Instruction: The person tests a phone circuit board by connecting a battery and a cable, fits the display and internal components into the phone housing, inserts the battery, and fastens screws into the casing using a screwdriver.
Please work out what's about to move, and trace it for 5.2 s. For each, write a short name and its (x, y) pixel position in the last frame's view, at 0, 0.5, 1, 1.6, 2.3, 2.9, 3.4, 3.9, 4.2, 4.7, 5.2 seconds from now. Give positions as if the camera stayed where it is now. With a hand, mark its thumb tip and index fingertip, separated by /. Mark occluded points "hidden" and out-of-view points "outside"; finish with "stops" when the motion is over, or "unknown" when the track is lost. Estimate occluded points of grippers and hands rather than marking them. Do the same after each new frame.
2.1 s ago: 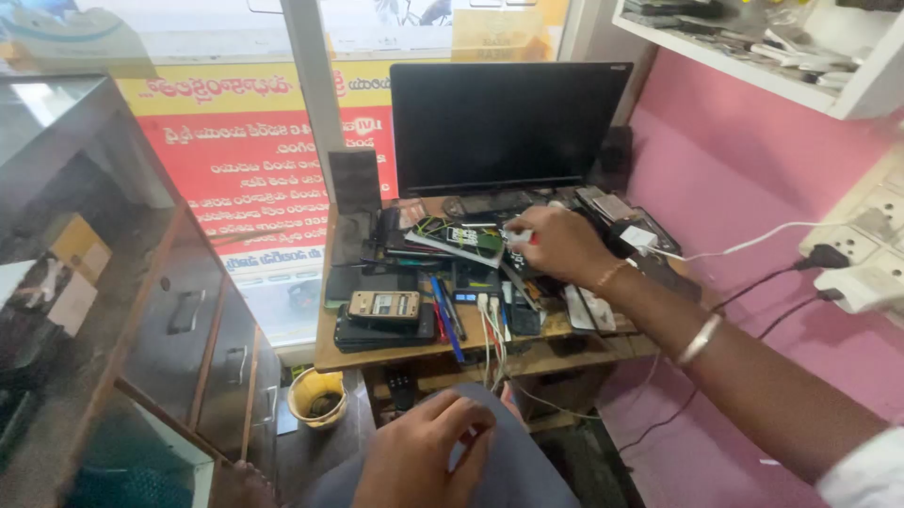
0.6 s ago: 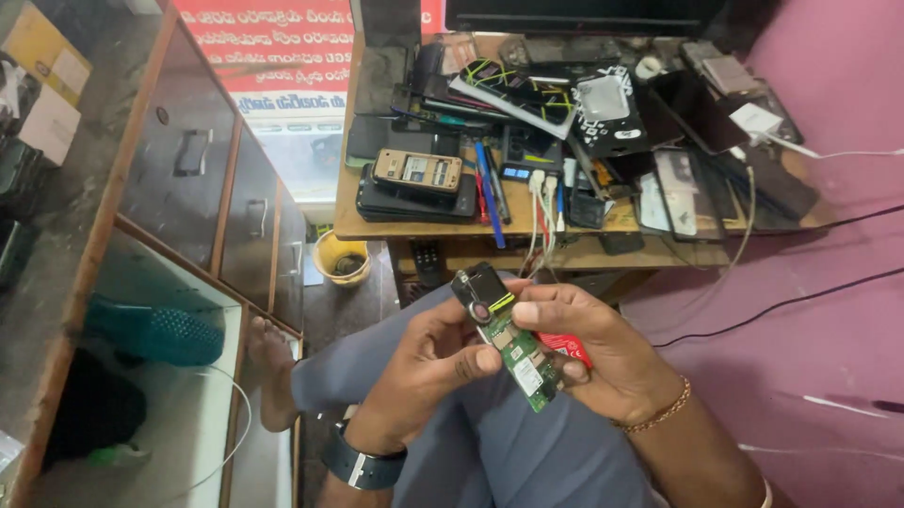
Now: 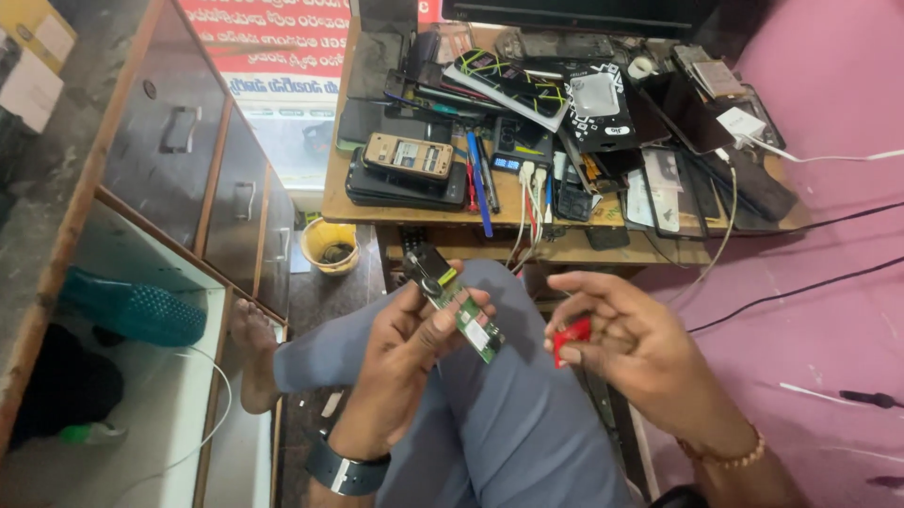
green phone circuit board with display: (455, 301) (455, 308) (421, 321) (425, 328) (473, 317) (495, 315) (498, 317) (495, 316) (493, 320) (481, 296) (494, 262)
red phone battery: (571, 339) (566, 351) (537, 343) (482, 318) (488, 325) (511, 325) (513, 328) (512, 327) (511, 332) (500, 308) (469, 310)
yellow rubber band: (446, 278) (451, 276) (417, 288) (420, 295) (463, 294) (485, 291) (489, 293) (486, 295) (485, 298) (481, 271) (477, 246)
left hand: (445, 309)/(459, 267) (439, 309)/(462, 265) (403, 326)/(438, 276) (407, 329)/(441, 285) (452, 307)/(491, 294) (482, 310)/(511, 293) (489, 311)/(513, 295) (488, 312)/(506, 296) (485, 314)/(504, 300) (481, 291)/(489, 284) (500, 293)/(491, 262)
right hand: (568, 348)/(553, 284) (575, 354)/(567, 323) (553, 347)/(554, 309) (499, 298)/(484, 278) (507, 324)/(481, 296) (531, 339)/(500, 294) (528, 334)/(502, 301) (532, 339)/(497, 297) (530, 345)/(496, 305) (495, 359)/(503, 302) (527, 277)/(513, 277)

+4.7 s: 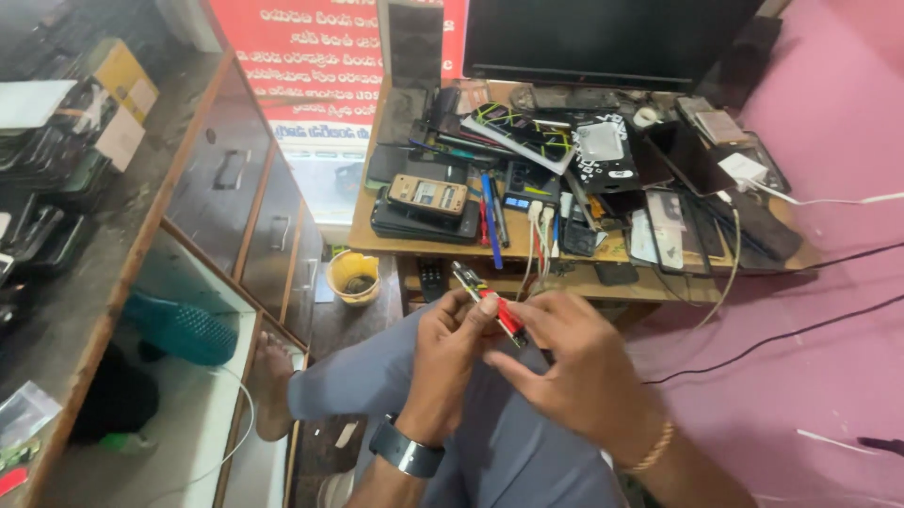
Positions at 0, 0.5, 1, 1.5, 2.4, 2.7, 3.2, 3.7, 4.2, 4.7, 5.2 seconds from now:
green phone circuit board with display: (487, 303) (500, 274) (460, 282) (412, 290) (419, 316) (433, 310) (430, 303) (461, 350) (570, 457) (454, 343) (393, 289)
red phone battery: (504, 315) (477, 316) (450, 317) (424, 319) hidden hidden hidden hidden hidden hidden hidden
red charging cable with white plug: (541, 261) (541, 261) (541, 261) (541, 261) (514, 302) (506, 313) (600, 421) (568, 462) (536, 361) (589, 317) (490, 355)
yellow rubber band: (488, 281) (486, 259) (448, 270) (395, 277) (399, 303) (416, 297) (406, 286) (432, 323) (433, 322) (434, 320) (365, 272)
left hand: (488, 299)/(496, 294) (505, 301)/(497, 274) (472, 303)/(456, 279) (416, 302)/(404, 279) (412, 327)/(401, 300) (435, 317)/(426, 294) (425, 311)/(420, 293) (447, 361)/(445, 320) (472, 362)/(465, 314) (446, 345)/(441, 308) (379, 296)/(379, 263)
right hand: (498, 360)/(507, 308) (529, 288)/(518, 288) (497, 295)/(490, 286) (513, 283)/(504, 303) (480, 324)/(474, 333) (509, 312)/(503, 322) (651, 446)/(639, 456) (440, 295)/(409, 312) (439, 229)/(413, 214) (528, 170)/(520, 165) (451, 358)/(442, 327)

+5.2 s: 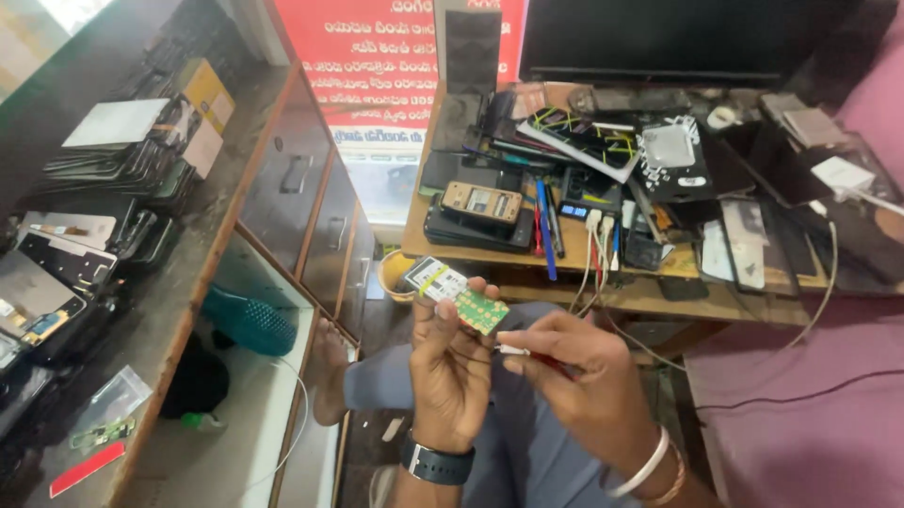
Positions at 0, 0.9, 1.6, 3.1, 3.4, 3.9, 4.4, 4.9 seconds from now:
green phone circuit board with display: (456, 296) (464, 301) (472, 303) (464, 317) (466, 321) (472, 329) (458, 313) (438, 295)
red charging cable with white plug: (551, 364) (544, 366) (546, 374) (535, 418) (534, 425) (543, 439) (537, 421) (537, 393)
yellow rubber band: (431, 279) (440, 287) (450, 288) (450, 300) (454, 303) (459, 309) (441, 294) (421, 277)
left hand: (444, 303)/(444, 272) (460, 310)/(450, 276) (474, 317)/(459, 290) (468, 331)/(462, 303) (470, 336)/(467, 305) (472, 348)/(468, 308) (455, 331)/(451, 295) (438, 311)/(430, 280)
right hand: (510, 365)/(503, 335) (518, 358)/(517, 348) (522, 364)/(523, 350) (520, 357)/(519, 348) (517, 361)/(515, 359) (519, 373)/(514, 369) (519, 371)/(516, 368) (509, 324)/(507, 316)

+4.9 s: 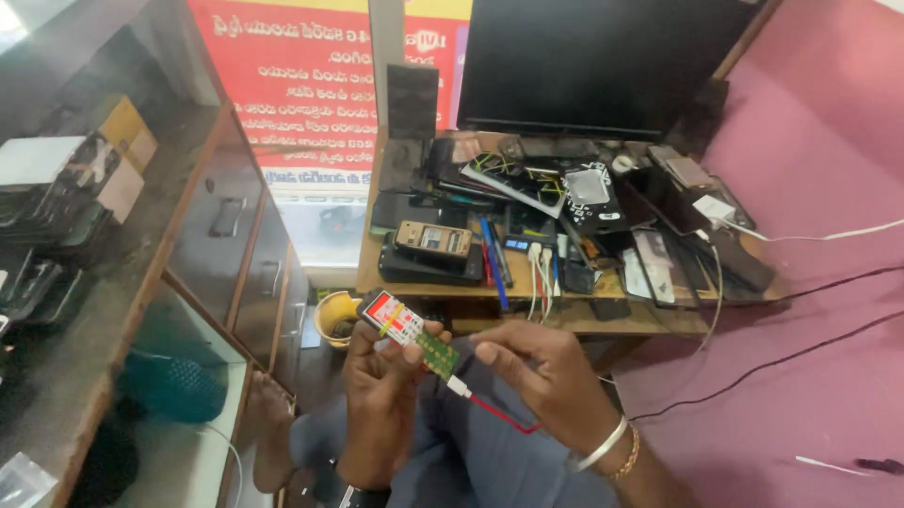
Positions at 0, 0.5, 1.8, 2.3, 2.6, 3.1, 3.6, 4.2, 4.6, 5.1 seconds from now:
green phone circuit board with display: (410, 333) (410, 339) (386, 331) (405, 336) (354, 315) (496, 355) (525, 343) (561, 272) (577, 261) (509, 292)
red phone battery: hidden hidden hidden hidden hidden (483, 384) (502, 364) (525, 259) (516, 265) (506, 271)
red charging cable with white plug: (508, 419) (507, 428) (475, 394) (502, 414) (511, 427) (540, 293) stops
yellow rubber band: (391, 317) (393, 321) (365, 315) (384, 319) (331, 301) (492, 358) (522, 345) (563, 264) (580, 247) (513, 286)
left hand: (412, 349)/(400, 320) (416, 352)/(401, 317) (392, 349)/(379, 301) (411, 354)/(392, 304) (355, 328)/(348, 290) (497, 403)/(476, 362) (519, 381)/(503, 328) (522, 271)/(520, 243) (529, 249)/(528, 236) (520, 306)/(485, 255)
right hand: (484, 352)/(479, 346) (450, 364)/(437, 333) (454, 410)/(457, 381) (454, 398)/(462, 388) (464, 403)/(473, 396) (505, 377)/(485, 334) (532, 352)/(514, 323) (574, 257)/(559, 250) (595, 244)/(577, 249) (535, 298)/(515, 283)

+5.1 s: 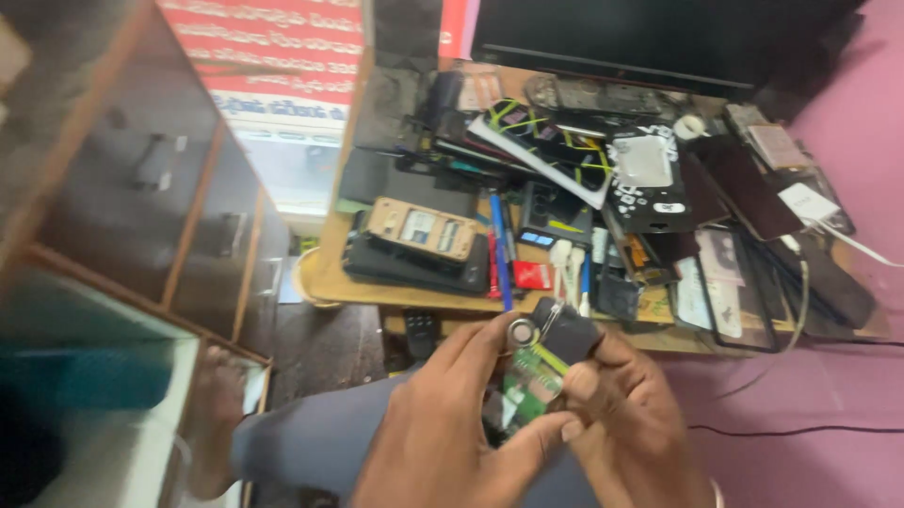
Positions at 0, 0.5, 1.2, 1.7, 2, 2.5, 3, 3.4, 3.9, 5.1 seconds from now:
green phone circuit board with display: (541, 367) (370, 490) outside outside outside outside outside outside outside outside
yellow rubber band: (549, 358) (358, 507) outside outside outside outside (404, 489) (396, 479) outside outside
left hand: (560, 421)/(512, 307) outside/(342, 431) outside/(286, 470) outside/(317, 457) outside/(327, 485) outside/(321, 462) outside/(317, 433) outside/(376, 438) outside outside/(385, 451)
right hand: (580, 376)/(550, 336) outside/(410, 416) (397, 503)/(396, 471) outside/(406, 490) outside (421, 506)/(415, 494) outside/(450, 503) (435, 481)/(435, 462) (487, 476)/(477, 478) outside

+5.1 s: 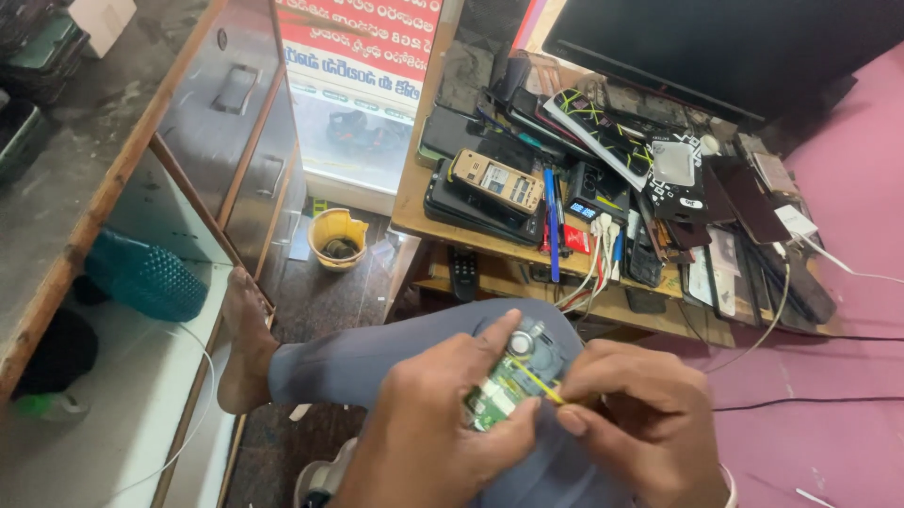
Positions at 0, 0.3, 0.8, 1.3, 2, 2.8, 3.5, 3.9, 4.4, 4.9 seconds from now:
green phone circuit board with display: (513, 374) (560, 417) (525, 396) (515, 374) (514, 380) (558, 421) (553, 413) (554, 419) (574, 439) (587, 445)
yellow rubber band: (535, 380) (585, 358) (544, 324) (572, 213) stops
left hand: (534, 410)/(512, 313) (561, 463)/(574, 344) (540, 436)/(526, 325) (524, 410)/(506, 313) (523, 413)/(505, 313) (557, 443)/(553, 362) (561, 439)/(548, 354) (566, 446)/(551, 356) (579, 470)/(567, 377) (589, 472)/(577, 383)
right hand: (566, 416)/(565, 401) (622, 349)/(605, 348) (556, 319)/(545, 319) (589, 216)/(596, 200) (577, 333)/(517, 318) (591, 424)/(589, 374) (604, 443)/(619, 402) (590, 448)/(617, 398) (613, 433)/(631, 385) (621, 479)/(659, 401)

